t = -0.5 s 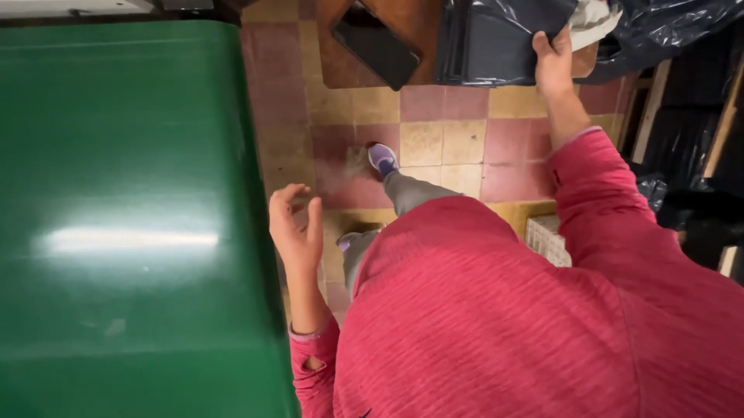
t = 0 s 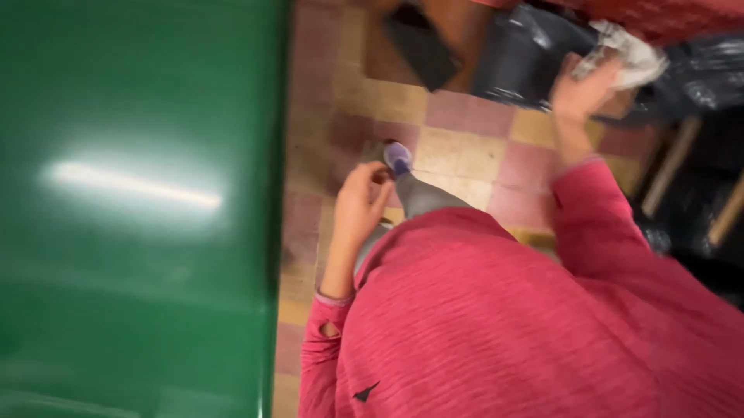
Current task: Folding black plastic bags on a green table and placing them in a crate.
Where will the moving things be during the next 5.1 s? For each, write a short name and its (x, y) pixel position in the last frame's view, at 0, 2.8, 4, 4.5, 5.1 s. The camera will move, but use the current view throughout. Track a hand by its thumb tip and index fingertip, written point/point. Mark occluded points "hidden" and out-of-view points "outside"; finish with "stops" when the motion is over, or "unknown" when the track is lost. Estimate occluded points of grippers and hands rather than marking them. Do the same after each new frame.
black plastic bag: hidden (160, 151) (205, 120) (203, 95) (203, 95)
black plastic bag: hidden (127, 304) (127, 304) (127, 304) (179, 248)
left hand: (390, 185)/(382, 168) (124, 193)/(153, 153) (170, 134)/(175, 140) (196, 231)/(212, 239) (234, 323)/(232, 316)
right hand: (573, 60)/(611, 48) (167, 92)/(159, 93) (256, 121)/(247, 115) (304, 174)/(309, 174) (291, 244)/(290, 237)

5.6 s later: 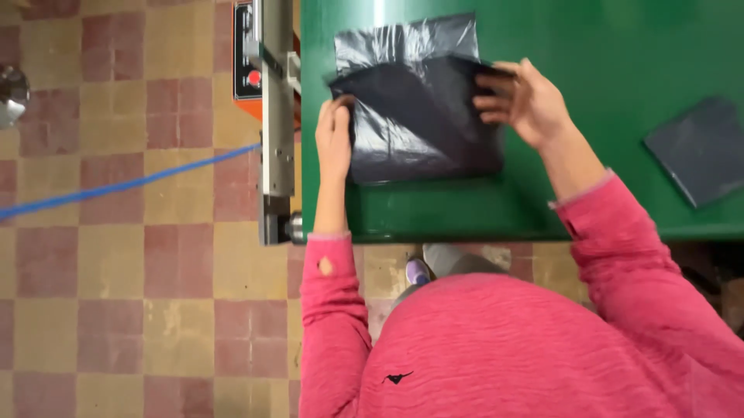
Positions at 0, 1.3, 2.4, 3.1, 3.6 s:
black plastic bag: (416, 104) (408, 116) (429, 124) (575, 127) (571, 134)
left hand: (344, 112)/(344, 101) (316, 95)/(345, 94) (413, 109)/(392, 106) (575, 99)/(558, 93) (570, 122)/(558, 102)
right hand: (525, 65)/(495, 70) (463, 135)/(462, 131) (451, 143)/(449, 138) (593, 156)/(640, 138) (592, 169)/(649, 144)

